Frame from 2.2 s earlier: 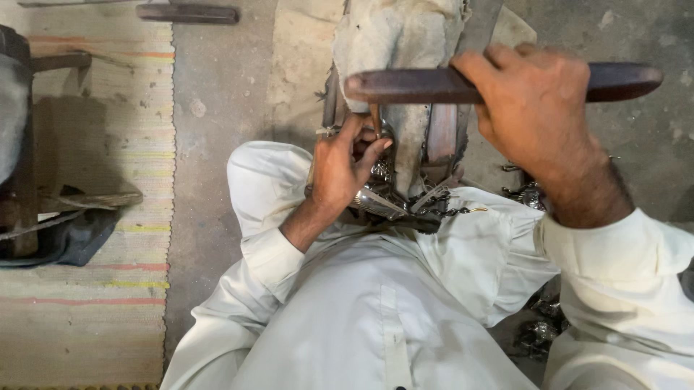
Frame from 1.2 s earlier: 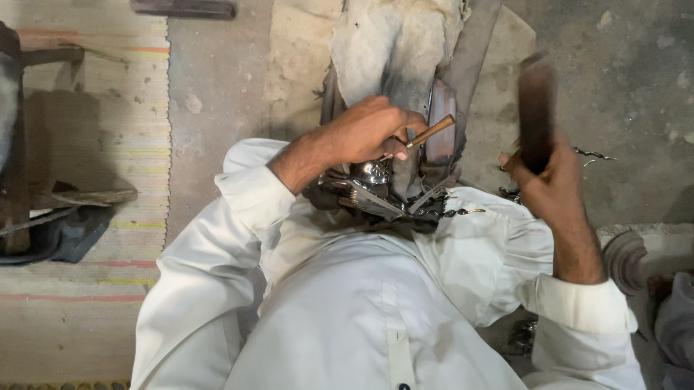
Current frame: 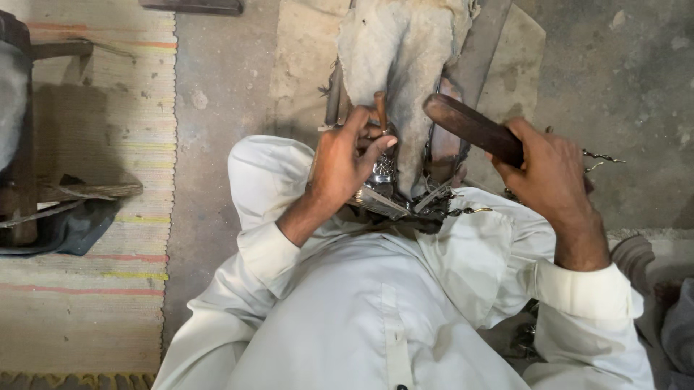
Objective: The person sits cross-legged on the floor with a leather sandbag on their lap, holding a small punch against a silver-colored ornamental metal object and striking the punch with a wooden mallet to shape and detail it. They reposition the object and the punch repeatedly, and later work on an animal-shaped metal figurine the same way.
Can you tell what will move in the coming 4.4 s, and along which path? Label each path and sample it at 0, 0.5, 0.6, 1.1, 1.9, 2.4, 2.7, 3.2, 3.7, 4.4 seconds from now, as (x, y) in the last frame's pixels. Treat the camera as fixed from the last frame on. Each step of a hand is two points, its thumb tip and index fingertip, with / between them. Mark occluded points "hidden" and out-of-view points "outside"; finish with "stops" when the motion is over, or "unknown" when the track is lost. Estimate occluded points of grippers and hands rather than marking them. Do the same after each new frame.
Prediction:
dark wooden mallet stick: (504, 143) (525, 90) (548, 85) (540, 90) (538, 142) (522, 169) (520, 171) (512, 162) (524, 102) (549, 100)
small brown-handled punch: (383, 121) (392, 121) (395, 118) (406, 118) (431, 137) (432, 141) (435, 148) (391, 118) (384, 128) (401, 125)
left hand: (392, 140)/(377, 122) (393, 140)/(383, 115) (397, 139)/(388, 120) (402, 138)/(405, 111) (416, 158)/(437, 133) (414, 160)/(439, 132) (412, 164)/(436, 149) (398, 138)/(383, 116) (390, 143)/(379, 125) (401, 138)/(399, 115)
right hand: (492, 159)/(505, 138) (513, 104)/(503, 76) (528, 96)/(514, 65) (523, 117)/(551, 99) (507, 162)/(526, 145) (504, 182)/(525, 168) (505, 186)/(525, 172) (484, 180)/(499, 165) (507, 109)/(503, 94) (530, 117)/(522, 83)

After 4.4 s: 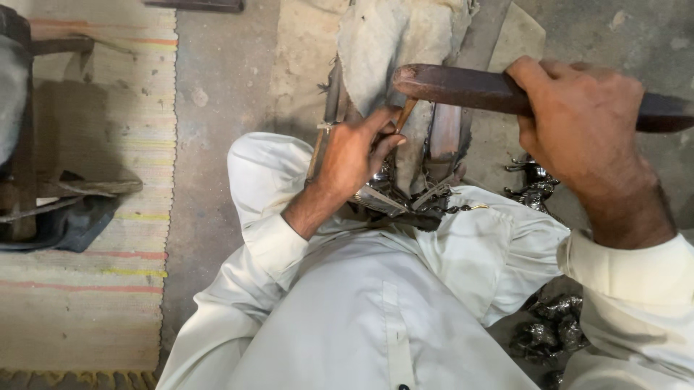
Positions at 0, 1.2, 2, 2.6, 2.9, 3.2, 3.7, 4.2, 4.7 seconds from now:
dark wooden mallet stick: (548, 97) (534, 157) (543, 79) (521, 121) (517, 158) (507, 194) (516, 173) (497, 194) (491, 192)
small brown-handled punch: (400, 122) (413, 115) (396, 130) (366, 120) (357, 120) (351, 115) (359, 94) (341, 94) (370, 109)
silver horned deer figurine: (381, 177) (381, 177) (381, 177) (381, 177) (381, 177) (378, 170) (382, 153) (384, 149) (386, 156)
left hand: (400, 136)/(399, 113) (407, 131)/(414, 106) (397, 146)/(388, 126) (382, 137)/(367, 121) (373, 141)/(363, 117) (369, 131)/(355, 109) (373, 109)/(365, 85) (354, 111)/(345, 82) (381, 132)/(379, 99)
right hand: (528, 114)/(520, 80) (520, 172)/(514, 147) (525, 100)/(525, 72) (510, 133)/(517, 111) (486, 181)/(495, 168) (466, 212)/(476, 205) (479, 183)/(485, 182) (479, 191)/(479, 190) (472, 187)/(474, 176)

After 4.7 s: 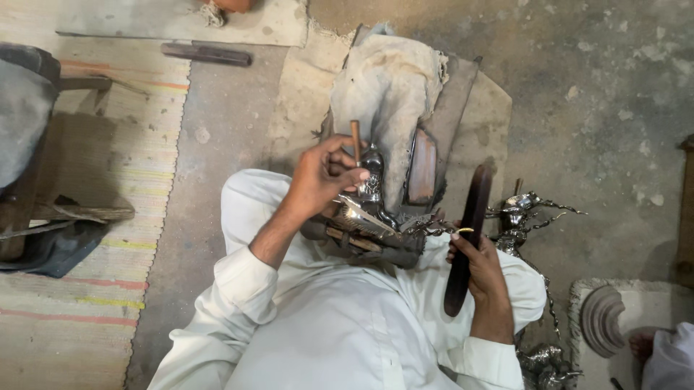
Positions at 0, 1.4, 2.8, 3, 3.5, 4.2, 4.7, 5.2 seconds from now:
dark wooden mallet stick: (470, 236) (503, 144) (498, 131) (507, 166) (494, 170) (504, 167) (493, 151) (473, 187)
small brown-handled punch: (358, 154) (391, 160) (393, 164) (386, 158) (399, 172) (395, 169) (382, 162) (364, 164)
left hand: (367, 175)/(366, 145) (391, 180)/(385, 157) (391, 187)/(390, 163) (386, 178)/(382, 153) (396, 192)/(400, 167) (390, 189)/(391, 165) (383, 184)/(377, 163) (374, 186)/(373, 165)
right hand: (452, 231)/(453, 221) (487, 157)/(480, 130) (493, 158)/(490, 133) (491, 176)/(483, 151) (484, 178)/(496, 161) (488, 176)/(490, 150) (481, 163)/(471, 136) (452, 206)/(459, 193)

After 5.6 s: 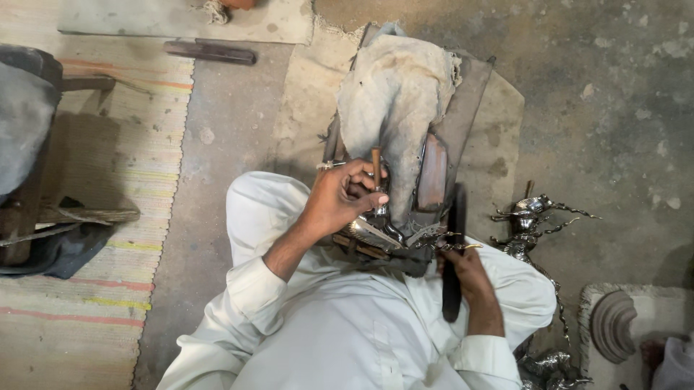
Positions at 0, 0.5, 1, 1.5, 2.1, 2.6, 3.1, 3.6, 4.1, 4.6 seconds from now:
dark wooden mallet stick: (453, 251) (447, 259) (474, 243) (512, 212) (510, 197) (530, 206) (506, 197) (520, 172) (511, 163) (507, 211)
small brown-handled punch: (377, 179) (376, 176) (375, 157) (397, 163) (409, 183) (419, 193) (408, 181) (392, 165) (400, 174) (416, 188)
left hand: (385, 199)/(382, 176) (384, 197)/(385, 175) (380, 183)/(383, 156) (395, 189)/(397, 165) (401, 202)/(412, 176) (403, 212)/(425, 191) (399, 201)/(407, 174) (392, 189)/(389, 167) (395, 198)/(399, 171) (400, 209)/(417, 186)
right hand: (437, 241)/(437, 239) (427, 240)/(425, 241) (454, 229)/(455, 227) (489, 225)/(491, 206) (493, 211)/(508, 183) (495, 223)/(511, 207) (498, 205)/(515, 183) (502, 182)/(492, 152) (490, 182)/(505, 157) (504, 220)/(519, 199)

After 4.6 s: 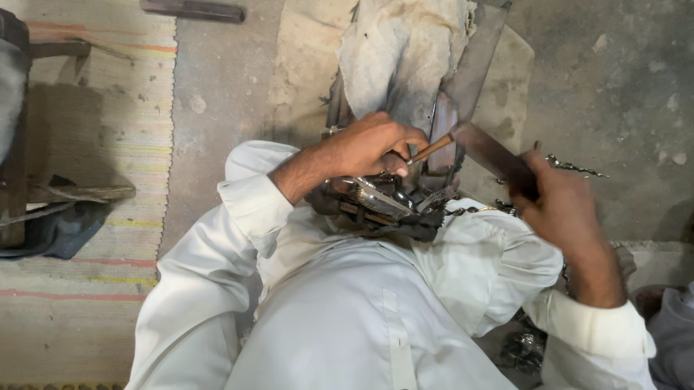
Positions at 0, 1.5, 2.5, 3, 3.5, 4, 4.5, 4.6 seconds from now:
dark wooden mallet stick: (515, 173) (534, 129) (509, 138) (520, 108) (503, 133) (482, 163) (475, 176) (475, 178)
small brown-handled punch: (423, 153) (411, 144) (401, 144) (386, 135) (348, 109) (383, 100) (363, 95) (357, 94)
left hand: (406, 175)/(423, 151) (401, 167)/(411, 141) (396, 165)/(402, 138) (387, 162)/(383, 140) (366, 132)/(356, 106) (393, 126)/(390, 99) (376, 115)/(370, 90) (370, 113)/(364, 91)
right hand: (512, 182)/(528, 161) (513, 165)/(528, 142) (501, 150)/(515, 125) (501, 115)/(488, 92) (489, 158)/(505, 141) (465, 187)/(471, 171) (456, 190)/(455, 182) (454, 190)/(455, 184)

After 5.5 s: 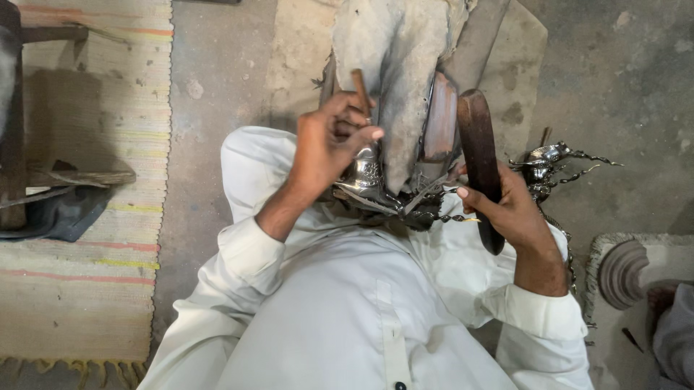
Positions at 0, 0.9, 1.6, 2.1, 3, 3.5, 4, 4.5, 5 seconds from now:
dark wooden mallet stick: (483, 170) (540, 122) (574, 92) (539, 113) (541, 112) (533, 128) (522, 129) (543, 135) (538, 133)
small brown-handled punch: (364, 104) (389, 125) (398, 119) (416, 119) (406, 123) (374, 136) (375, 121) (406, 138) (425, 128)
left hand: (381, 129)/(375, 106) (393, 132)/(376, 121) (397, 138)/(386, 120) (398, 134)/(402, 116) (398, 137)/(395, 113) (387, 145)/(378, 128) (387, 138)/(376, 118) (392, 145)/(398, 129) (401, 139)/(416, 120)
right hand: (460, 193)/(464, 174) (514, 135)/(510, 89) (540, 115)/(579, 93) (533, 139)/(542, 117) (537, 125)/(545, 108) (522, 139)/(516, 114) (516, 145)/(522, 123) (536, 142)/(541, 128) (517, 158)/(538, 146)

